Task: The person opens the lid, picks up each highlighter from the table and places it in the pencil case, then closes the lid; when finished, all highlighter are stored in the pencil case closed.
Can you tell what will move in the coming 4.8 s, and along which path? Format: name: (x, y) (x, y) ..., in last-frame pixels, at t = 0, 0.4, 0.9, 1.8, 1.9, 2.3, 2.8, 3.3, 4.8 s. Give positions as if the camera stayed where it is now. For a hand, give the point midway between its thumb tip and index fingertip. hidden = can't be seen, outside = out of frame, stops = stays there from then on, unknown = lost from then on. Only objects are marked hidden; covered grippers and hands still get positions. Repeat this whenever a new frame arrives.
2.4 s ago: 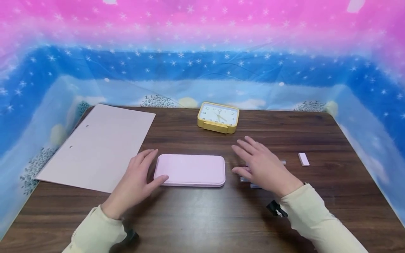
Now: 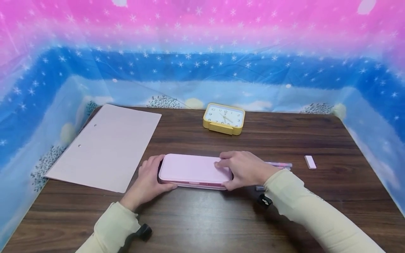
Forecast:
pink pencil case: (195, 171) (194, 172) (196, 170) (198, 163) stops
right hand: (214, 172) (217, 169) (223, 155) (225, 134) (224, 133) (223, 133) (234, 135) (275, 146) (286, 158)

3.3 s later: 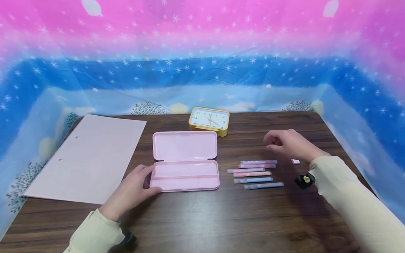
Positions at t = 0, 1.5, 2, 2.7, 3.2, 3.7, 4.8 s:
pink highlighter: (259, 162) (261, 158) (249, 146) (201, 159) (188, 172) stops
right hand: (259, 145) (270, 156) (260, 147) (212, 157) (203, 168) (201, 169) (251, 149)

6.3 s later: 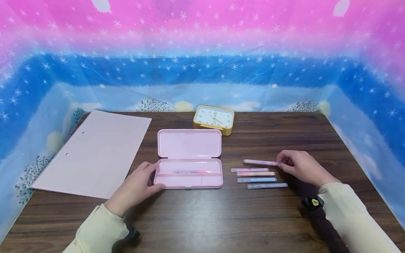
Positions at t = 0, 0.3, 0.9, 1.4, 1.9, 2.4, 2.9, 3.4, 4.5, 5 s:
lilac highlighter: (262, 162) (262, 157) (233, 155) (204, 160) (193, 166) stops
pink and lavender highlighter: (250, 170) (250, 170) (250, 170) (250, 170) (250, 170) (250, 170) (250, 170) (250, 170) (248, 168) (247, 162)
right hand: (271, 163) (272, 159) (244, 155) (216, 158) (206, 162) (205, 165) (211, 162) (243, 158) (257, 163) (254, 163)

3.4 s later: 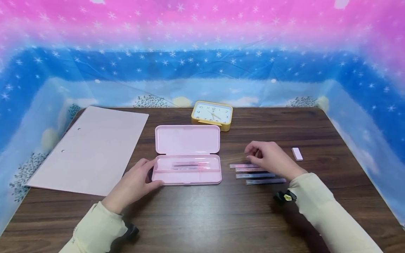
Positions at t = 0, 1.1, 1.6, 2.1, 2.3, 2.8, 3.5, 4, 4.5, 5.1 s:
pink and lavender highlighter: (247, 166) (247, 165) (246, 159) (246, 155) (240, 153) (208, 153) (191, 160) stops
right hand: (241, 154) (256, 159) (253, 159) (254, 156) (250, 154) (220, 153) (202, 157) (202, 160) (210, 155) (243, 150)

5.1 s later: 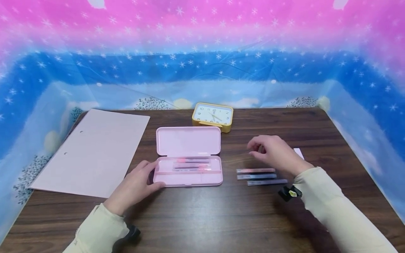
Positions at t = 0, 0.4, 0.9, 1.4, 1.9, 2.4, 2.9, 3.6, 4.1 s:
peach highlighter: (256, 170) (256, 170) (255, 170) (254, 170) (255, 167) (250, 159) (229, 155) (197, 162) (193, 166)
right hand: (243, 151) (260, 157) (265, 165) (263, 166) (264, 166) (261, 159) (241, 155) (211, 159) (206, 164)

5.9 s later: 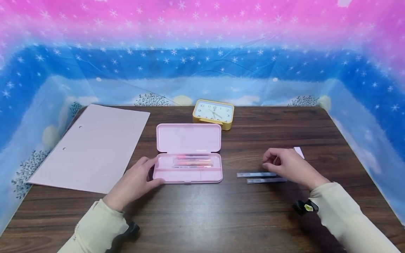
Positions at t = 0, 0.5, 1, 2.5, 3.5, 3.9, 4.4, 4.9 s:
light blue highlighter: (256, 174) (257, 174) (258, 175) (249, 161) (201, 160) (191, 168) (179, 176) (176, 179)
right hand: (257, 163) (271, 169) (266, 169) (260, 161) (219, 160) (206, 165) (193, 171) (190, 174)

